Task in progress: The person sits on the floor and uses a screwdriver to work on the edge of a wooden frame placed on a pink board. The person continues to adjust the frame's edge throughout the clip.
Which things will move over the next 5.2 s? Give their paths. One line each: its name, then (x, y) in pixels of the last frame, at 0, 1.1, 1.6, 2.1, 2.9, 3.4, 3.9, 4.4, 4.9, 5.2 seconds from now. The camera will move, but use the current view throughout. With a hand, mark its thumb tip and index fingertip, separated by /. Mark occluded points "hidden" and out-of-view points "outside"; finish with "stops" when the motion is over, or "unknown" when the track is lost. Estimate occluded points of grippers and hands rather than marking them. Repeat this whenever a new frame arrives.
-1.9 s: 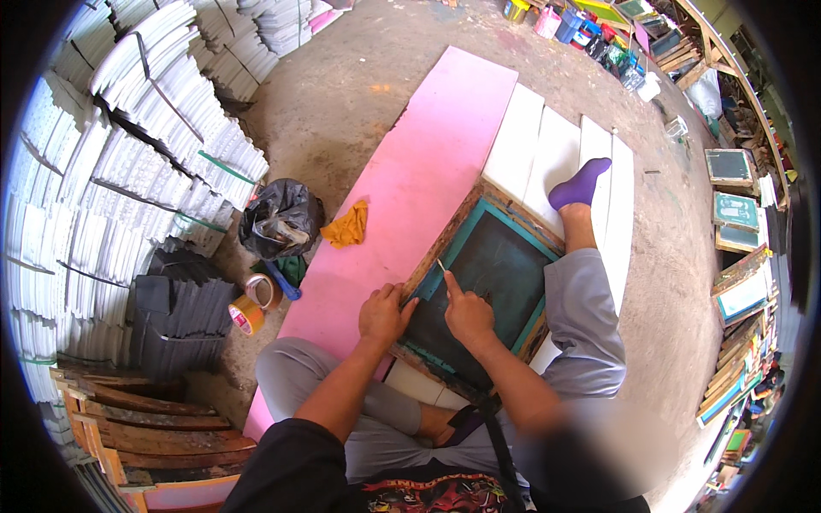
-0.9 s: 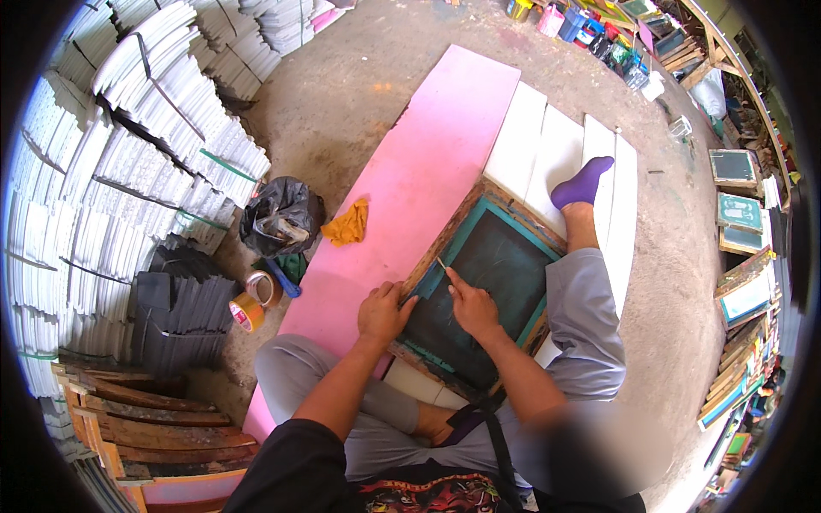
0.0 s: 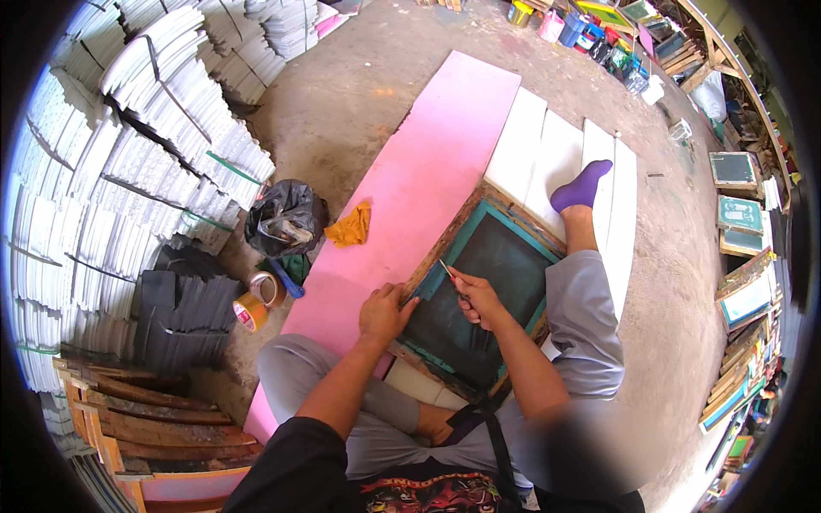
right hand: (456, 278)/(448, 268) (453, 291)/(450, 275) (451, 292)/(449, 271) (449, 291)/(446, 274) (449, 296)/(448, 279) (451, 294)/(450, 277) (450, 294)/(449, 278) (449, 297)/(449, 277) stops

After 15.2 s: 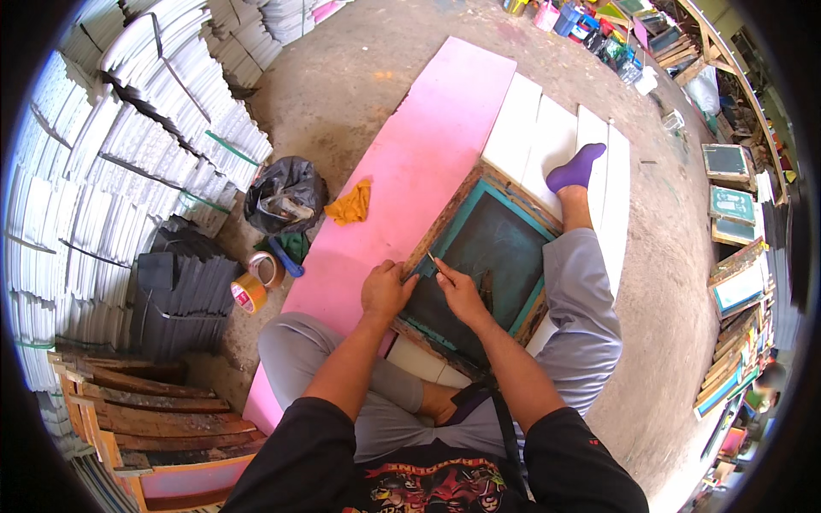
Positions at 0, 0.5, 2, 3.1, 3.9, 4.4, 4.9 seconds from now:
right hand: (435, 274)/(434, 254) (436, 282)/(436, 262) (432, 282)/(432, 261) (432, 280)/(432, 259) (437, 289)/(434, 270) stops

